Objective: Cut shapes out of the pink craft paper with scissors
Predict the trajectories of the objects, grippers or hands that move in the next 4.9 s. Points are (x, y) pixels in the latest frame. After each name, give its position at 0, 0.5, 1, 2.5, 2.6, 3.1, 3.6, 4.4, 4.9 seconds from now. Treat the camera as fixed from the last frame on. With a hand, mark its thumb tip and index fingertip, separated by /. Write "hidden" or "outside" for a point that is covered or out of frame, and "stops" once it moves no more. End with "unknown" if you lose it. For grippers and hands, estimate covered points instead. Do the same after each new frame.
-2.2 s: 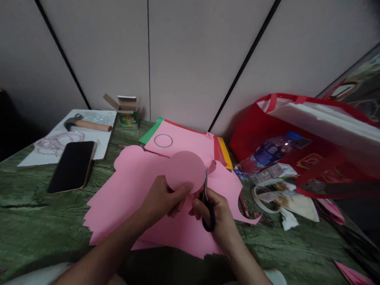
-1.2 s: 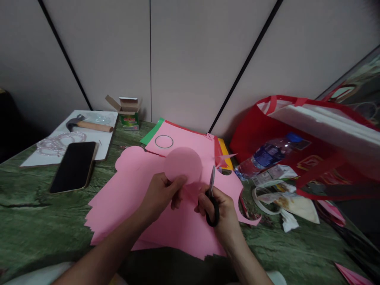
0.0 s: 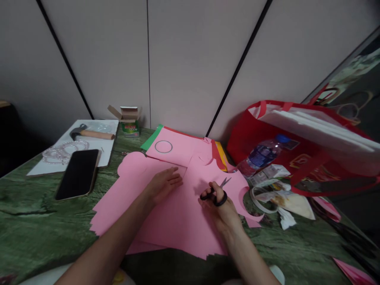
black-handled scissors: (216, 192) (215, 192) (201, 197) (198, 200) (199, 200) (202, 201) (204, 202) (206, 203) (208, 205)
pink paper sheet with round cutouts: (218, 179) (221, 183) (194, 171) (187, 166) (188, 165) (189, 168) (188, 167) (188, 171) (188, 172)
left hand: (176, 169)/(180, 169) (183, 172)/(188, 177) (193, 182)/(193, 189) (188, 176)/(184, 184) (189, 178)/(186, 185) (193, 183)/(186, 187) (193, 184)/(185, 193) (198, 186)/(190, 200) (190, 182)/(187, 182)
right hand: (212, 179)/(212, 185) (210, 181)/(210, 184) (188, 194)/(190, 198) (184, 200)/(187, 202) (184, 200)/(186, 201) (186, 203)/(189, 192) (185, 200)/(189, 194) (187, 199)/(191, 199) (188, 201)/(190, 189)

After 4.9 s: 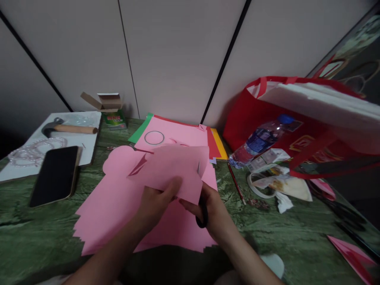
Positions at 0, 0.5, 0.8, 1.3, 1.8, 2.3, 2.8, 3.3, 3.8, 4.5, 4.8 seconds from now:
left hand: (181, 178)/(177, 178) (180, 180)/(180, 179) (180, 180)/(178, 179) (180, 180)/(177, 186) (180, 180)/(177, 183) (180, 180)/(177, 190) (181, 179)/(179, 191) (179, 177)/(175, 178) (179, 176)/(174, 180) (176, 173)/(172, 181) (169, 165)/(171, 173)
right hand: (178, 200)/(181, 185) (180, 203)/(181, 183) (179, 200)/(180, 185) (179, 201)/(179, 189) (178, 202)/(182, 192) (176, 205)/(186, 197) (178, 204)/(186, 199) (181, 205)/(188, 200) (185, 205)/(188, 202) (182, 202)/(187, 200) (182, 200)/(187, 202)

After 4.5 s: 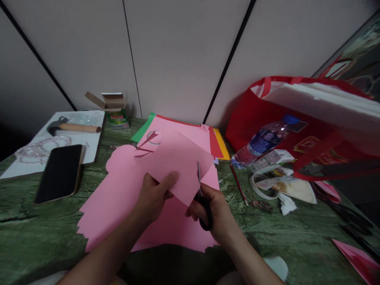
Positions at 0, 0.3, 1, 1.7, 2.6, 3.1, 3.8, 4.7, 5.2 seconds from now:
left hand: (179, 172)/(175, 181) (172, 164)/(173, 173) (186, 180)/(184, 172) (187, 180)/(185, 174) (187, 180)/(186, 172) (187, 180)/(186, 175) (186, 179)/(187, 180) (183, 177)/(185, 179) (183, 176)/(185, 177)
right hand: (184, 201)/(190, 200) (184, 200)/(189, 201) (180, 199)/(189, 193) (182, 201)/(190, 191) (181, 201)/(190, 195) (181, 199)/(190, 197) stops

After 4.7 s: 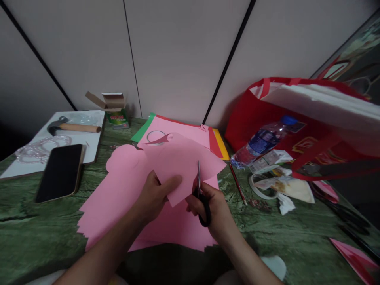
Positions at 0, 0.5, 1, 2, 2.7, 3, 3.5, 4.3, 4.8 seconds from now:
left hand: (183, 177)/(185, 179) (183, 176)/(184, 177) (182, 175)/(182, 177) (181, 177)/(182, 173) (180, 177)/(181, 174) (180, 179)/(182, 177) (179, 177)/(180, 175) (177, 175)/(177, 174) (174, 173)/(173, 174)
right hand: (184, 195)/(189, 197) (183, 195)/(190, 198) (183, 195)/(189, 197) (182, 197)/(188, 189) (182, 195)/(188, 191) (184, 196)/(190, 199) (185, 197)/(191, 209) (185, 197)/(188, 208) (185, 198)/(188, 205)

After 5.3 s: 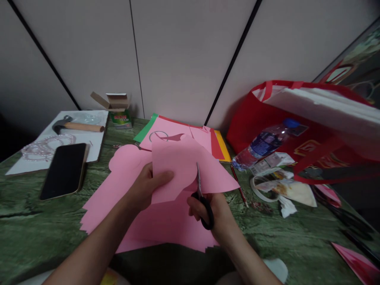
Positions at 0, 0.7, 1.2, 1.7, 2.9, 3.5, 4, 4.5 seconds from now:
black-handled scissors: (201, 197) (210, 198) (202, 194) (195, 197) (207, 194) stops
pink paper sheet with round cutouts: (188, 165) (203, 161) (193, 159) (185, 152) (197, 160) (197, 160) (197, 160) hidden
left hand: (177, 173)/(175, 175) (180, 170)/(199, 180) (187, 176)/(196, 187) (177, 169)/(188, 177) (180, 176)/(180, 184) (182, 177)/(185, 187) (181, 177)/(185, 182) unknown
right hand: (187, 199)/(191, 209) (196, 191)/(201, 205) (185, 194)/(192, 196) (182, 199)/(180, 189) (190, 195)/(192, 191) stops

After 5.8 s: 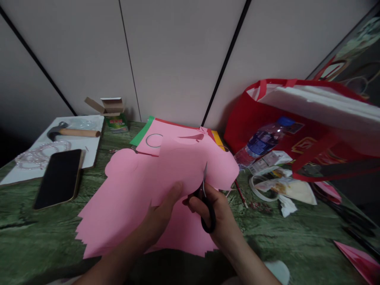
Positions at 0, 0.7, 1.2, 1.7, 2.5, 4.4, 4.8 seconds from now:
left hand: (176, 182)/(182, 191) (177, 181)/(182, 199) (176, 183)/(182, 202) unknown

